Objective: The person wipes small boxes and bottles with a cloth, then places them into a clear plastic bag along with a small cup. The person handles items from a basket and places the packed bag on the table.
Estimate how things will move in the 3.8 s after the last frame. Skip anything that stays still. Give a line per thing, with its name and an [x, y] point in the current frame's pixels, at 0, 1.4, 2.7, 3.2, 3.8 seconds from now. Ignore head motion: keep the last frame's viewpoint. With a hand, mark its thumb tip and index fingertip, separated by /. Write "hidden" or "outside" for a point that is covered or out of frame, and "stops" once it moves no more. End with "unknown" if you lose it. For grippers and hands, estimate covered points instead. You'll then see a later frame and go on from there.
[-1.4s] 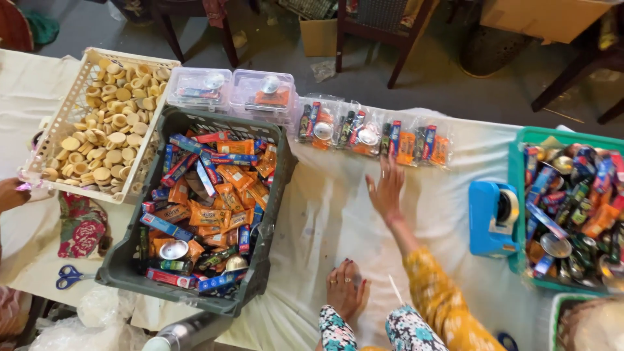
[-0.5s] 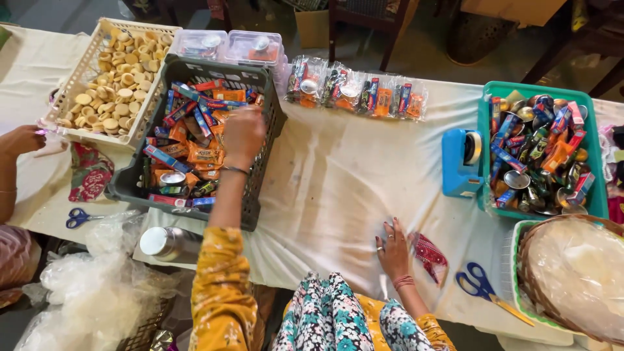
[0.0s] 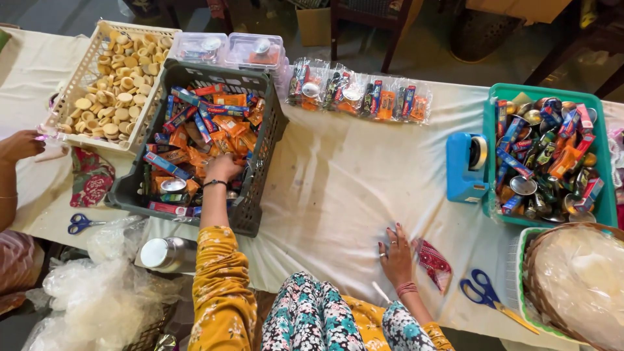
blue and red toothpaste box: hidden [206, 125] [344, 199] [365, 213] [383, 226]
small dark green bottle: hidden hidden hidden [332, 212] [325, 229]
small orange soap packet: hidden hidden [335, 213] [327, 218] [316, 224]
red and pink patterned wiping cloth: [433, 263] [433, 263] [433, 263] [429, 257] [421, 224]
left hand: [243, 166]/[233, 156] [201, 124]/[193, 123] [347, 216]/[338, 212] [338, 217]/[325, 204] [381, 230]/[383, 222]
right hand: [381, 243]/[389, 229] [381, 244]/[389, 229] [380, 247]/[388, 232] [422, 262]/[442, 250] [429, 234]/[429, 223]

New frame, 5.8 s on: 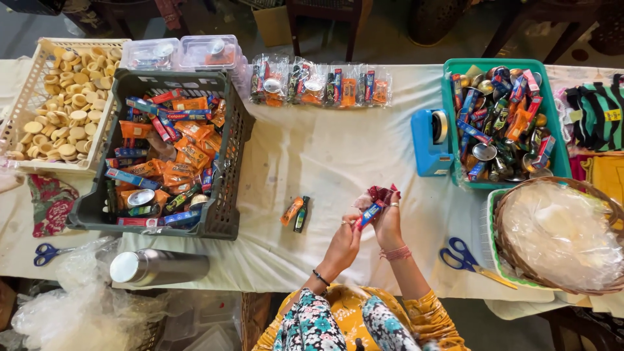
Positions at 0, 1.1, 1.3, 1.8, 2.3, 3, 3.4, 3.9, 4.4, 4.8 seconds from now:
blue and red toothpaste box: [370, 214] [354, 207] [346, 200] [343, 202] [359, 197] [367, 216] [362, 200] [356, 200] [365, 196] [339, 213]
red and pink patterned wiping cloth: [377, 197] [356, 213] [347, 220] [345, 223] [352, 212] [379, 201] [355, 213] [349, 217] [358, 216] [347, 234]
left hand: [359, 227]/[355, 215] [362, 233]/[351, 224] [357, 226]/[344, 218] [348, 226]/[336, 208] [358, 222]/[349, 217] [351, 223]/[355, 234] [348, 219]/[358, 232] [355, 226]/[358, 227] [352, 223]/[358, 240] [334, 215]/[330, 206]
right hand: [392, 191]/[374, 190] [369, 208]/[360, 196] [360, 213]/[354, 205] [353, 211]/[347, 200] [368, 205]/[360, 200] [390, 197]/[376, 195] [367, 205]/[352, 209] [360, 213]/[355, 206] [367, 212]/[351, 215] [356, 229]/[352, 221]

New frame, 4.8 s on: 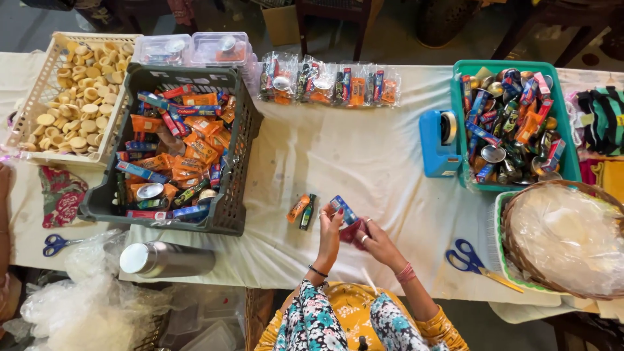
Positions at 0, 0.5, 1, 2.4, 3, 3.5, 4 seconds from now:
blue and red toothpaste box: [344, 212] [356, 222] [363, 204] [343, 205] [349, 213] [337, 214] [335, 206]
red and pink patterned wiping cloth: [352, 232] [370, 210] [348, 214] [361, 194] [357, 204] [344, 205] [354, 222]
left hand: [339, 213]/[335, 204] [362, 226]/[354, 218] [344, 217]/[344, 211] [337, 215]/[335, 202] [350, 218]/[347, 205] [342, 216]/[339, 206] [339, 211]/[335, 201]
right hand: [361, 227]/[357, 219] [378, 207]/[379, 200] [356, 221]/[351, 207] [353, 212]/[351, 198] [368, 214]/[362, 201] [354, 224]/[348, 203] [362, 216]/[357, 209]

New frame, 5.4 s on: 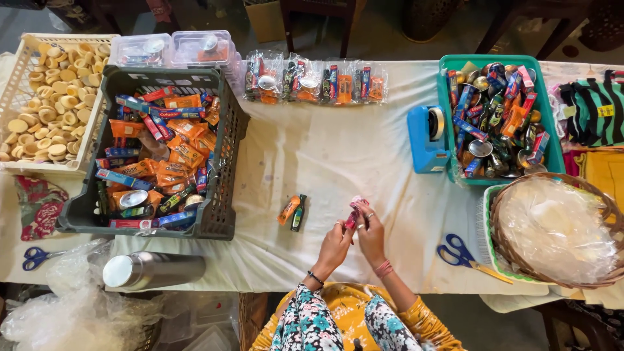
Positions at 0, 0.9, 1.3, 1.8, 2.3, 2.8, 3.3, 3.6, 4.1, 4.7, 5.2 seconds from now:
blue and red toothpaste box: [352, 219] [367, 215] [353, 210] [356, 208] [371, 224] [358, 200] [397, 207] stops
small dark green bottle: [298, 214] [298, 214] [298, 214] [298, 214] [298, 214] [298, 214] [298, 214] [303, 204] [335, 194] [326, 201] [309, 204]
red and pink patterned wiping cloth: [358, 206] [370, 208] [356, 213] [352, 225] [385, 209] [353, 237] [401, 239] [380, 215] [334, 208] [348, 216] [332, 202]
left hand: [353, 225]/[351, 230] [355, 226]/[356, 236] [353, 228]/[348, 231] [359, 239]/[353, 245] [363, 234]/[366, 248] [355, 226]/[351, 236] [310, 225]/[291, 205] [308, 212]/[292, 205] [329, 207]/[339, 196] [333, 209]/[335, 206] [321, 207]/[319, 203]
right hand: [362, 213]/[360, 203] [379, 208]/[368, 203] [370, 204]/[353, 208] [356, 214]/[355, 199] [399, 180]/[376, 181] [358, 211]/[352, 205] [413, 219]/[424, 202] [386, 208]/[395, 201] [332, 214]/[326, 195] [360, 193]/[343, 194] [334, 224]/[348, 199]

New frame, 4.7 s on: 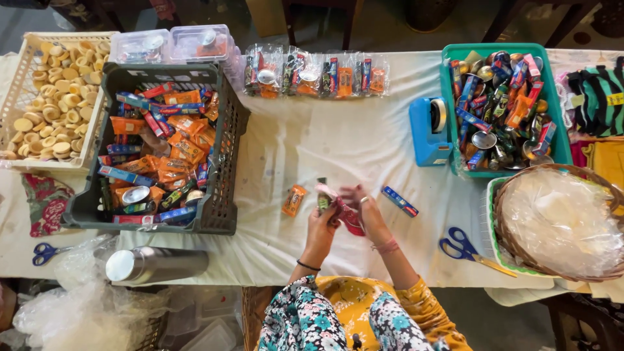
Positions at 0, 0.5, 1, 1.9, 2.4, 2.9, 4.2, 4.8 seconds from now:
small dark green bottle: [323, 198] [306, 202] [317, 200] [310, 197] [326, 198] [347, 215] [355, 223] [347, 215]
red and pink patterned wiping cloth: [347, 212] [330, 198] [338, 210] [365, 202] [370, 190] [341, 192] [358, 191] [363, 189]
left hand: [332, 205]/[334, 202] [320, 204]/[318, 199] [334, 210]/[329, 200] [321, 209]/[319, 198] [329, 209]/[335, 200] [352, 223]/[347, 213] [354, 215]/[356, 225] [353, 217]/[353, 229]
right hand: [358, 188]/[342, 190] [333, 220]/[346, 195] [343, 210]/[340, 208] [388, 189]/[382, 188] [375, 200]/[377, 183] [345, 196]/[356, 177] [380, 182]/[362, 180] [378, 186]/[367, 181]

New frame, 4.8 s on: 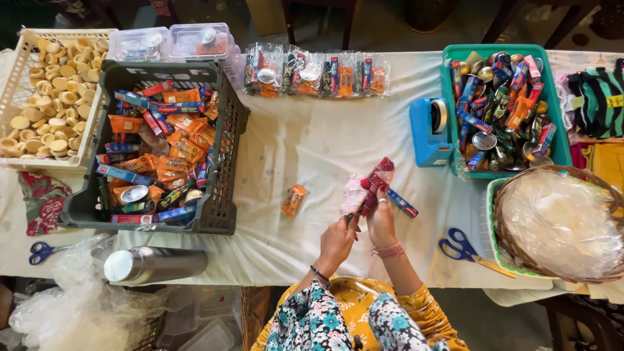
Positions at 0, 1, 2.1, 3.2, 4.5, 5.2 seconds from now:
small dark green bottle: [351, 216] [366, 216] [358, 222] [361, 216] [359, 195] [359, 216]
red and pink patterned wiping cloth: [367, 190] [375, 187] [360, 202] [369, 201] [342, 201] [370, 191]
left hand: [356, 219]/[356, 231] [361, 221]/[363, 238] [356, 221]/[360, 237] [358, 225]/[355, 217] [340, 210]/[339, 225] [361, 227]/[356, 216]
right hand: [381, 188]/[370, 182] [394, 182]/[384, 175] [379, 187]/[369, 185] [388, 192]/[379, 187] [355, 204]/[349, 198] [380, 187]/[377, 189]

